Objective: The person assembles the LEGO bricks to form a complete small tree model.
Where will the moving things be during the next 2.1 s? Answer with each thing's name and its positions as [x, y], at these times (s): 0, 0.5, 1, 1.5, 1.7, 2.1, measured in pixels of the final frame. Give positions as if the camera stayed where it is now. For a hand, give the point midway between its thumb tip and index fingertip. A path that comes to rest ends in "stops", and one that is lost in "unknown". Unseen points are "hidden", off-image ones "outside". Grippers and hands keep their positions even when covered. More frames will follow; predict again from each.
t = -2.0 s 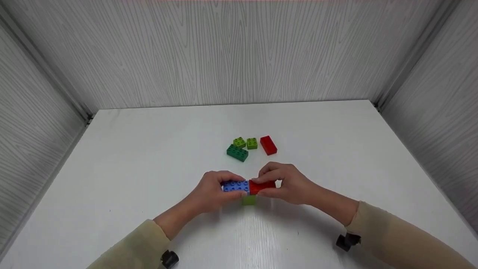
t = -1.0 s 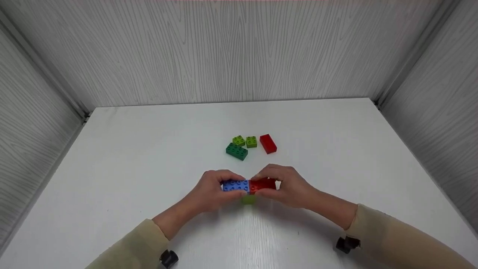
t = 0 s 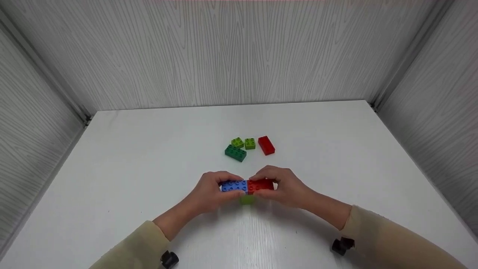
left hand: [242, 183] [242, 183] [242, 183] [232, 164] [228, 155] [226, 143]

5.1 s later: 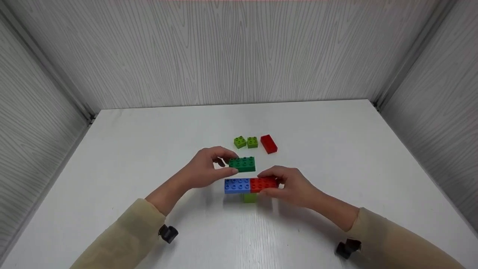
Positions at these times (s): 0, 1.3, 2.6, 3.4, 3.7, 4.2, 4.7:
dark green 2x4 brick: [242, 164] [245, 180] stops
left hand: [235, 161] [239, 178] [239, 177] [237, 180] stops

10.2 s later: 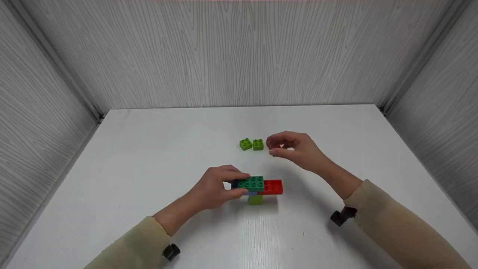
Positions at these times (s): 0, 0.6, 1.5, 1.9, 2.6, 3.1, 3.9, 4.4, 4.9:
lime green 2x2 brick: [258, 144] [258, 144] [257, 145] [261, 140] [272, 162] [271, 181] stops
right hand: [265, 144] [260, 126] [254, 139] [257, 136] [266, 158] [266, 177] [264, 181] stops

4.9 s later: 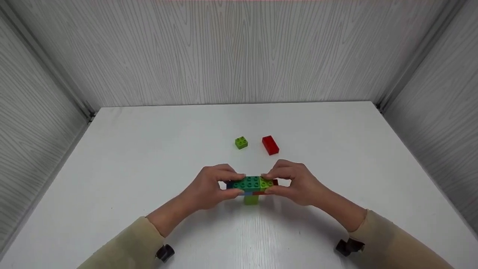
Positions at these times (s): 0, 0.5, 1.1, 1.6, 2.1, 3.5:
right hand: [260, 182] [260, 182] [260, 182] [260, 182] [268, 167] [270, 132]

